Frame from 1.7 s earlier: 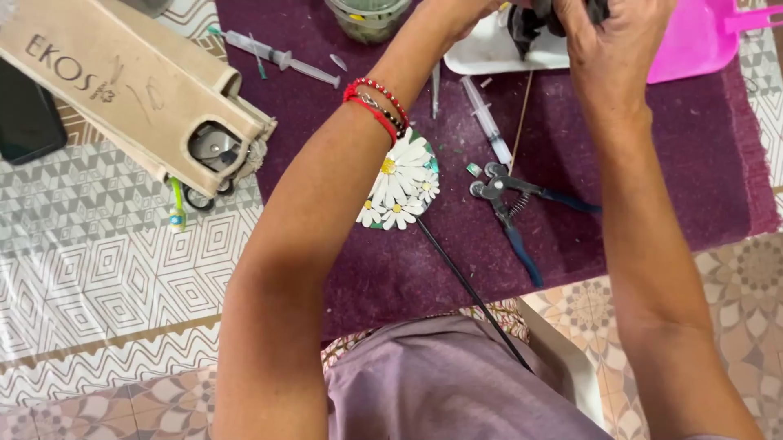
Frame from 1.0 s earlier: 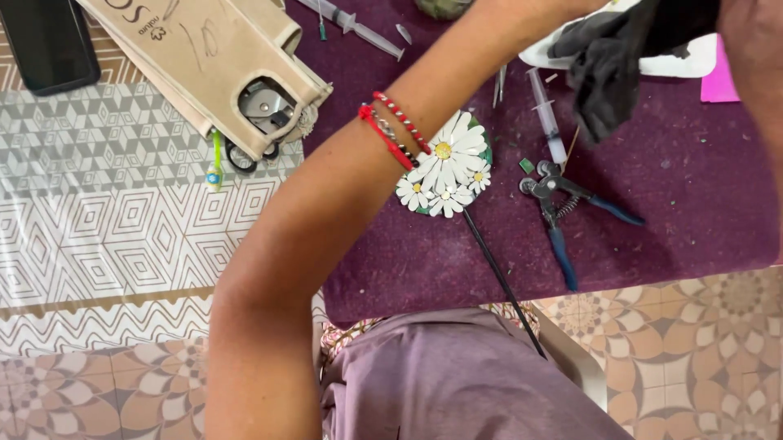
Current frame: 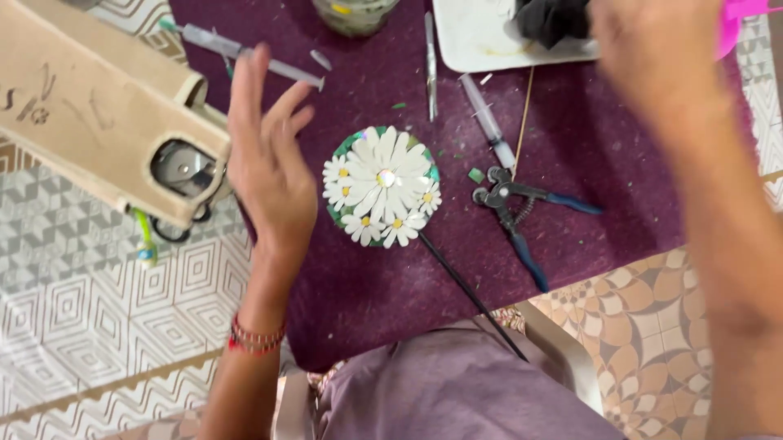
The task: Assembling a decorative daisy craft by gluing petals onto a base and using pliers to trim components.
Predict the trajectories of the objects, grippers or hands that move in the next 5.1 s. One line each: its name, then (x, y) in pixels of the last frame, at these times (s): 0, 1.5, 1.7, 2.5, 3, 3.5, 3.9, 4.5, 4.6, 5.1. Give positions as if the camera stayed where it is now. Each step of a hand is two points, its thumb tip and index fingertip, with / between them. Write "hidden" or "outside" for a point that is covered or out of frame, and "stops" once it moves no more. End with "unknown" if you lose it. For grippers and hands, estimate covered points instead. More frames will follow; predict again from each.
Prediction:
daisy mosaic disc on black rod: (382, 186) (382, 186) (382, 186) (386, 191) (376, 209) (369, 212) stops
clear glue syringe with white tip: (488, 123) (488, 123) (488, 123) (488, 123) (488, 123) (473, 114) (493, 126) (355, 200) (352, 202) (338, 215)
tiny green tile sliver: hidden (316, 189) hidden hidden hidden hidden hidden (290, 172) (284, 168) hidden
left hand: (283, 109)/(245, 66) (328, 202)/(325, 183) (297, 193)/(290, 182) (263, 164)/(264, 160) (287, 169)/(281, 158) (285, 182)/(283, 173) (280, 179)/(282, 177) (286, 173)/(288, 169) (283, 171)/(284, 160) (285, 172)/(289, 167)
right hand: (587, 6)/(609, 5) (316, 184)/(290, 153) (290, 172)/(248, 169) (486, 320)/(484, 308) (513, 305)/(526, 301) (460, 123)/(468, 107) (468, 128)/(464, 115) (371, 137)/(368, 209) (350, 144)/(369, 212) (326, 189)/(318, 210)

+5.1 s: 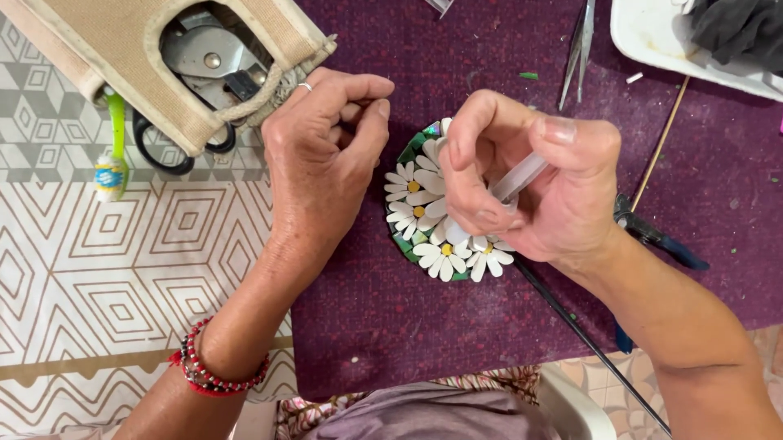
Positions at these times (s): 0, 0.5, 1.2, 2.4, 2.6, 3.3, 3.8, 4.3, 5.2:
clear glue syringe with white tip: (509, 186) (505, 197) (504, 201) (582, 63) (590, 50) (616, 81) stops
tiny green tile sliver: hidden hidden hidden hidden (417, 108) (431, 137) hidden hidden hidden
left hand: (376, 101)/(391, 94) (376, 101)/(388, 93) (377, 100)/(392, 95) (389, 98)/(394, 93) (416, 118)/(413, 108) (430, 151)/(382, 119) (380, 87)/(352, 56) (380, 84)/(355, 65) (381, 80)/(360, 62)
right hand: (535, 129)/(470, 167) (520, 159)/(452, 174) (519, 170)/(446, 183) (610, 26)/(641, 69) (566, 66)/(607, 83) (428, 158)/(432, 140) (453, 208)/(442, 209) (455, 222)/(445, 233) (465, 255)/(452, 247)

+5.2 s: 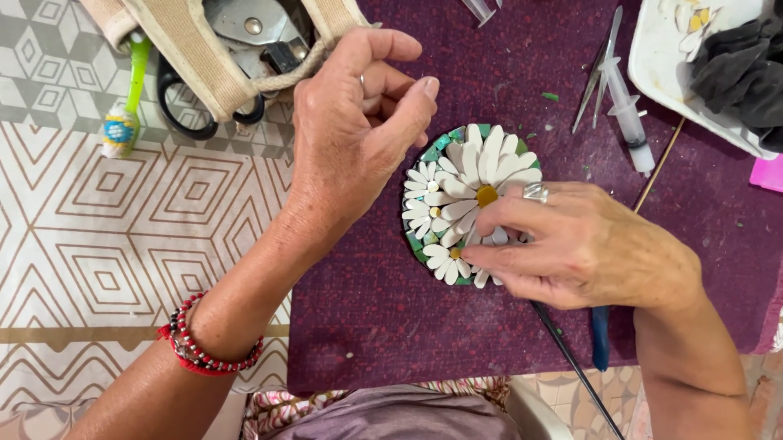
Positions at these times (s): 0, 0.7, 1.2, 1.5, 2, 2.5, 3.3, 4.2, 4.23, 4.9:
wooden skewer: (662, 160) (662, 160) (714, 184) (750, 156) outside (692, 150) (680, 149) (663, 160) (663, 160) (657, 170)
left hand: (433, 82)/(415, 61) (433, 89)/(420, 43) (440, 103)/(435, 48) (443, 108)/(439, 51) (433, 104)/(434, 46) (434, 111)/(431, 43) stops
right hand: (484, 264)/(471, 255) (651, 162)/(660, 172) (653, 194)/(653, 206) (679, 172)/(673, 180) (588, 290)/(588, 291) (484, 245)/(480, 235) (490, 238)/(483, 233) (485, 240)/(478, 234) stops

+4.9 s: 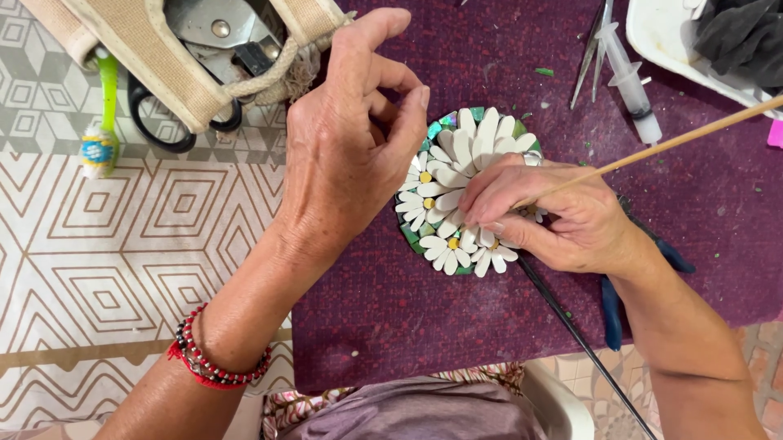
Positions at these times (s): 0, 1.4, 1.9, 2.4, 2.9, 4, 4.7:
wooden skewer: (648, 152) (649, 163) (678, 100) (654, 101) (645, 118) (613, 92) (645, 115)
left hand: (414, 97)/(402, 26) (415, 97)/(401, 24) (414, 91)/(400, 23) (414, 91)/(398, 22) (404, 83)/(391, 13) (391, 54)/outside (464, 295)/(488, 240)
right hand: (481, 227)/(473, 222) (482, 236)/(473, 230) (526, 191)/(524, 182) (500, 210)/(493, 203) (501, 210)/(494, 206) (660, 170)/(662, 168) (503, 288)/(540, 303)

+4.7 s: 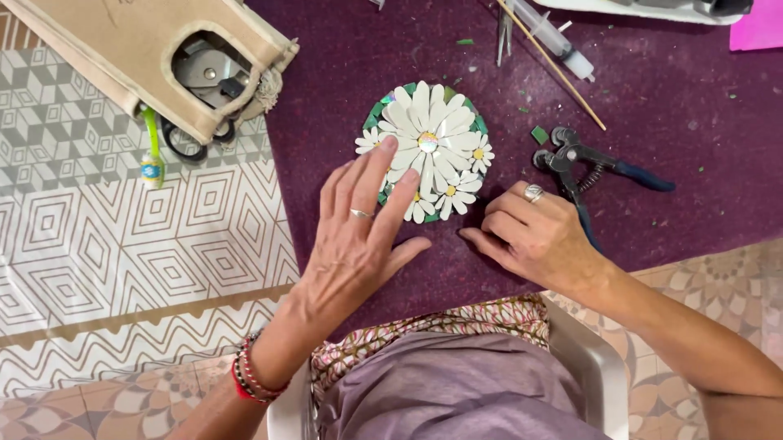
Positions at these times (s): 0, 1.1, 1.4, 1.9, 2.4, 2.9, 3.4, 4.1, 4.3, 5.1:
blue-handled tile nippers: (579, 169) (579, 169) (579, 169) (579, 169) (579, 169) (579, 169) (579, 169) (579, 169) (579, 169) (593, 181)
green glass tile piece: (538, 134) (538, 134) (538, 134) (538, 134) (524, 167) (507, 203) (492, 190) (521, 198) (534, 184) (537, 138)
left hand: (433, 238)/(412, 178) (435, 209)/(411, 173) (437, 210)/(409, 172) (412, 204)/(378, 142) (398, 153)/(411, 133) (481, 257)/(486, 249) (462, 256)/(465, 246) (531, 209)/(518, 172) (542, 197)/(542, 162) (546, 149)/(540, 127)
right hand: (460, 225)/(493, 231) (444, 215)/(487, 232) (451, 213)/(495, 229) (529, 148)/(547, 124) (546, 142)/(553, 139) (517, 208)/(510, 196) (502, 187)/(499, 180) (534, 196)/(556, 200) (584, 183)/(587, 183) (618, 241)/(606, 227)

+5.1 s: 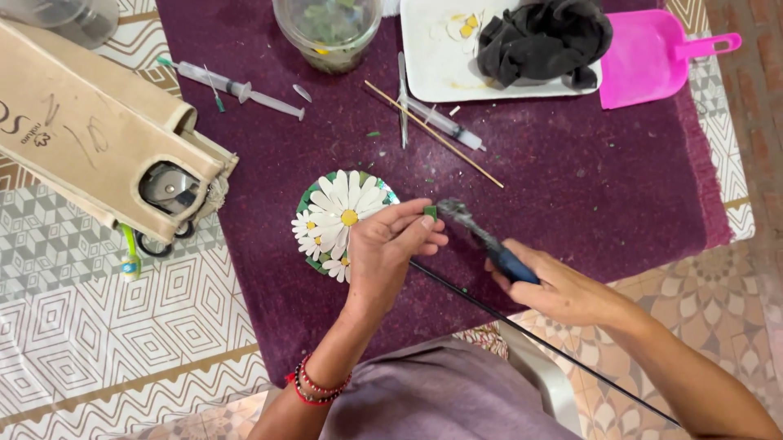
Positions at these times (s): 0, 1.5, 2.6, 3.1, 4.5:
blue-handled tile nippers: (486, 240) (501, 209) (500, 200) stops
green glass tile piece: (431, 211) (359, 224) hidden hidden hidden
small green glass shard: hidden (402, 195) (402, 195) hidden (397, 233)
left hand: (431, 223)/(429, 204) (353, 229)/(355, 214) (417, 283)/(413, 271) (431, 268)/(439, 250) (406, 324)/(413, 307)
right hand: (506, 289)/(500, 277) (517, 262)/(531, 212) (447, 262)/(427, 269) (406, 202)/(407, 200) (408, 236)/(410, 243)

